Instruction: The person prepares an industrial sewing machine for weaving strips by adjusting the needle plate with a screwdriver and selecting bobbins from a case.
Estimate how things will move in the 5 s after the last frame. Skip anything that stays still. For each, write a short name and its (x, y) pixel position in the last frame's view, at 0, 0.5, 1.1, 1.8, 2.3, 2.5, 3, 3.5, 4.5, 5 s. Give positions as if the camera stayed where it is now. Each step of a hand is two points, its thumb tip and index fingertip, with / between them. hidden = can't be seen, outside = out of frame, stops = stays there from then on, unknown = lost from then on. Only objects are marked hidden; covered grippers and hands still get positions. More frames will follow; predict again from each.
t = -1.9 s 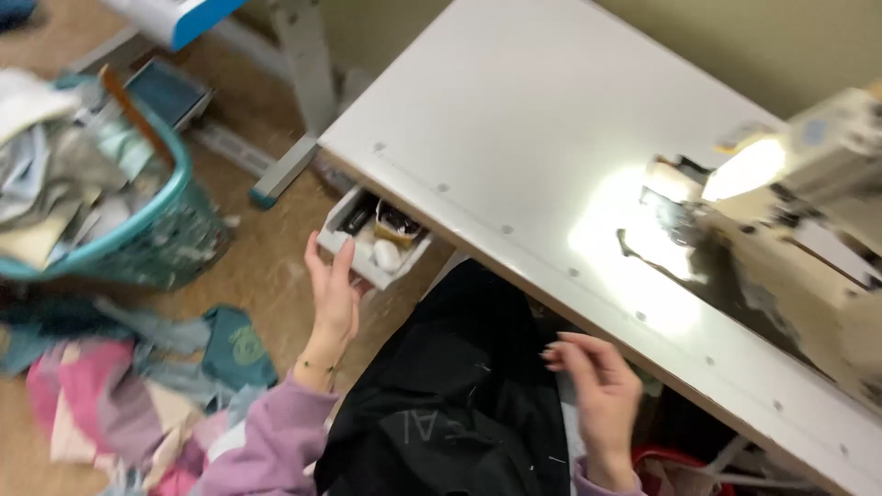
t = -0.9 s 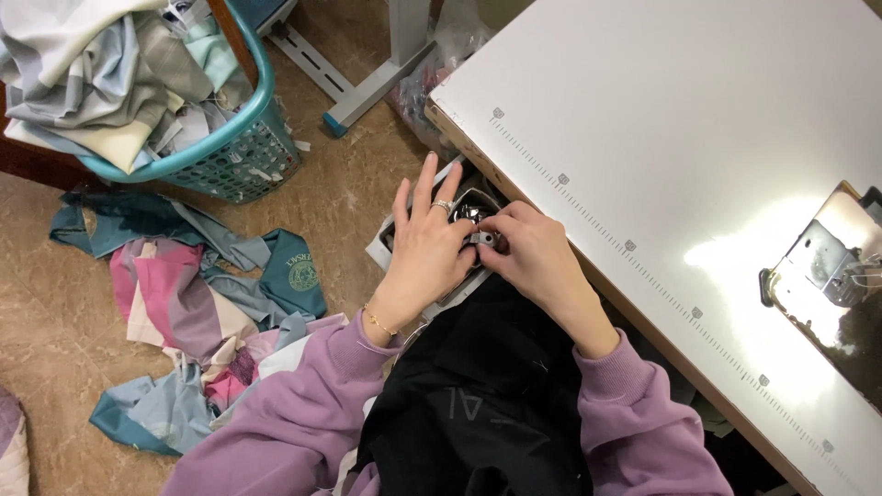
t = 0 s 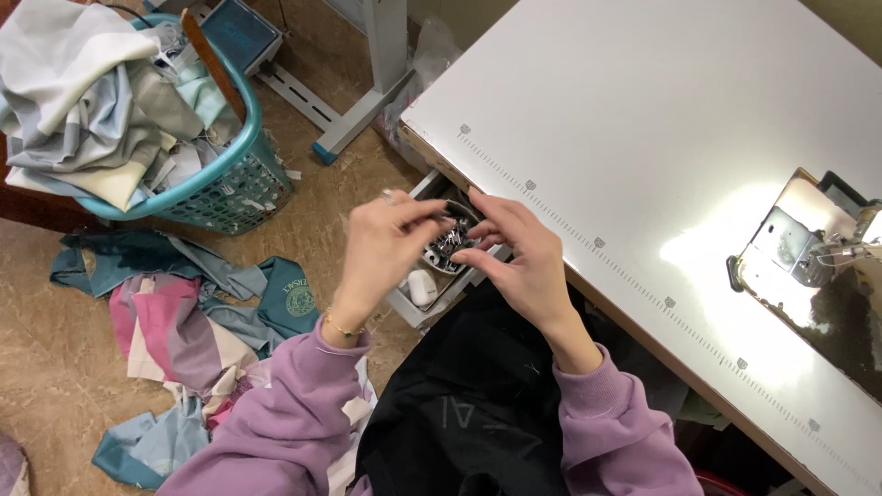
long black-handled screwdriver: hidden hidden (418, 189) (409, 193) (681, 133) (694, 137) (694, 138) (693, 152) (719, 115) (719, 115)
metal presser foot: (449, 220) (511, 251) (877, 350) hidden hidden hidden hidden hidden hidden (869, 333)
left hand: (446, 226)/(446, 210) (506, 257)/(519, 213) (429, 223)/(412, 213) (462, 197)/(447, 182) (666, 111)/(675, 101) (676, 118)/(688, 105) (674, 112)/(693, 103) (671, 134)/(682, 120) (799, 237)/(807, 220) unknown
right hand: (455, 252)/(473, 193) (504, 273)/(520, 246) (853, 346)/outside (837, 374)/(856, 370) (754, 230)/(824, 191) (754, 227)/(826, 190) (746, 227)/(832, 191) (737, 235)/(817, 195) (875, 329)/outside outside

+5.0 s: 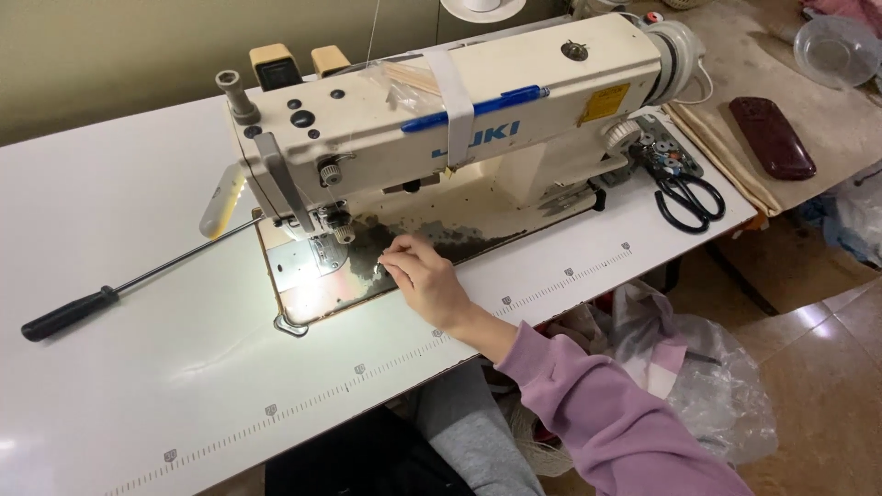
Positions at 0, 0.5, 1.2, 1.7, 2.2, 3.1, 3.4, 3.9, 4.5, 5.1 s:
metal presser foot: (378, 269) (376, 312) (312, 246) stops
right hand: (389, 263)/(384, 257) (378, 313)/(373, 305) (357, 251)/(357, 246) (343, 257)/(332, 235) (322, 260)/(325, 241) (301, 264)/(310, 233) (297, 266)/(312, 231) (315, 266)/(320, 233) (311, 268)/(318, 234) (300, 327)/(287, 319)

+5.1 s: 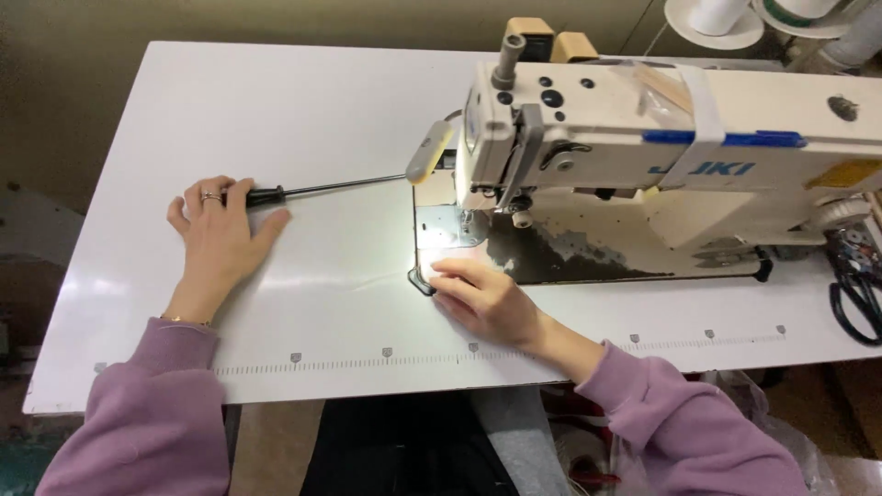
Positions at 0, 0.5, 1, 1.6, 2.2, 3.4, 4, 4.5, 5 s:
long black-handled screwdriver: (311, 189) (328, 205) (327, 205) (332, 205) outside hidden hidden hidden hidden
clear plastic bobbin case with blue latch: hidden hidden hidden hidden hidden outside outside outside (486, 333)
left hand: (288, 218)/(251, 178) (277, 213)/(271, 200) (270, 202)/(279, 195) (280, 205)/(289, 191) outside outside outside outside (494, 341)/(497, 313)
right hand: (440, 291)/(432, 279) (389, 241)/(403, 184) (389, 245)/(404, 186) (383, 248)/(399, 188) (443, 292)/(438, 286) unknown

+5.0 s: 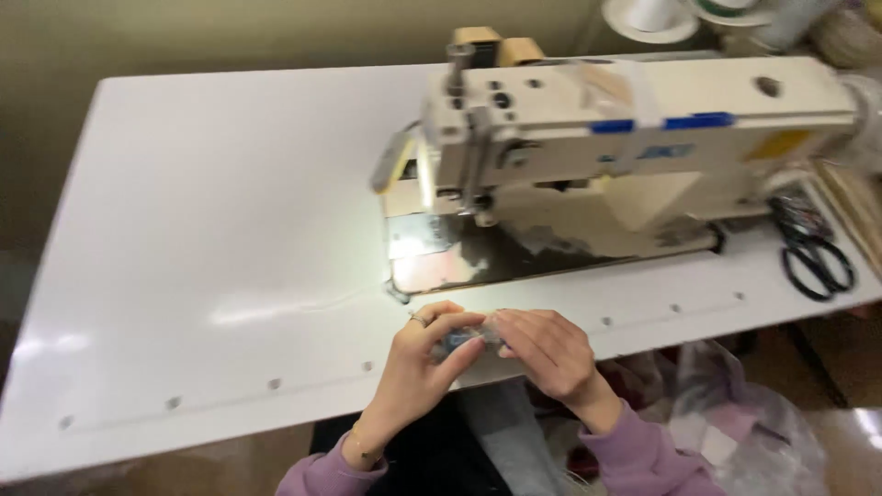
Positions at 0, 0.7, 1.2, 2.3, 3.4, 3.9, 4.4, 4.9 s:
clear plastic bobbin case with blue latch: (469, 338) (566, 298) (574, 297) (569, 298) (571, 297) (580, 296) (586, 293) (587, 293)
black scissors: (812, 256) (812, 256) (812, 256) (812, 256) (812, 256) (812, 256) (804, 255) (775, 255)
left hand: (478, 344)/(478, 316) (540, 350)/(510, 264) (546, 350)/(512, 255) (548, 346)/(518, 255) (549, 346)/(519, 255) (548, 348)/(520, 257) (548, 344)/(515, 253) (546, 345)/(513, 253)
right hand: (499, 349)/(494, 323) (835, 214)/(837, 209) (829, 204)/(837, 208) (629, 301)/(624, 301) (596, 326)/(606, 307) (675, 289)/(686, 273) (811, 256)/(822, 247) (807, 229)/(814, 224)

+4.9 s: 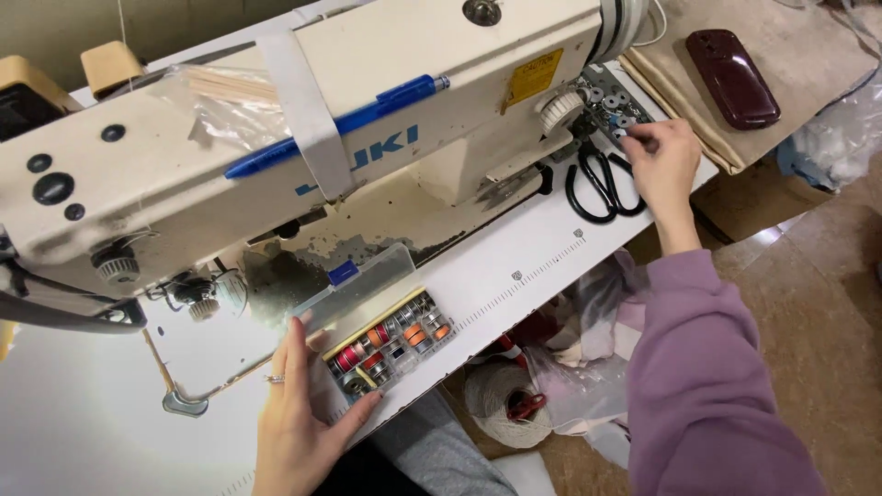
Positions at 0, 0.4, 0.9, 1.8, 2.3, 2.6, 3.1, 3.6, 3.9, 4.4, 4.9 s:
small metal bobbin: hidden hidden hidden hidden hidden hidden (621, 138) (467, 330) (394, 360) stops
right hand: (625, 138)/(630, 131) (630, 123)/(631, 111) (632, 138)/(641, 130) (628, 142)/(627, 138) (643, 124)/(647, 125) (648, 122)/(651, 126) (625, 139)/(629, 138) (475, 330)/(476, 313) (410, 365)/(399, 360) (516, 243)/(513, 234) (391, 374)/(402, 336)

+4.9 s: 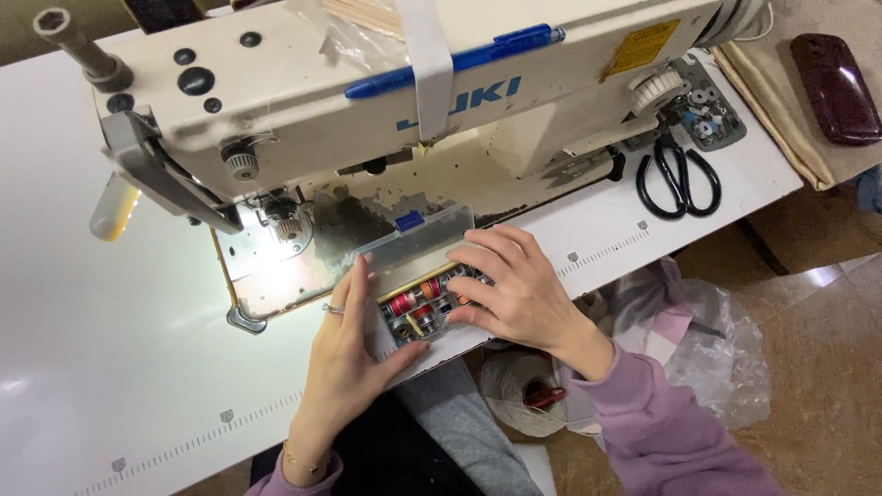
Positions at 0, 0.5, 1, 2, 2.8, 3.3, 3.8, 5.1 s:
small metal bobbin: hidden hidden hidden (718, 106) (445, 285) (464, 281) (429, 290) (432, 286)
left hand: (423, 347)/(359, 257) (424, 347)/(361, 257) (422, 348)/(359, 257) (421, 349)/(359, 256) (434, 359)/(346, 271) (420, 335)/(338, 269) (401, 318)/(347, 285) (424, 301)/(424, 289)
right hand: (445, 320)/(457, 288) (439, 336)/(453, 284) (457, 327)/(461, 284) (720, 99)/(733, 91) (452, 292)/(453, 277) (478, 279)/(459, 270) (447, 290)/(427, 282) (446, 287)/(432, 280)

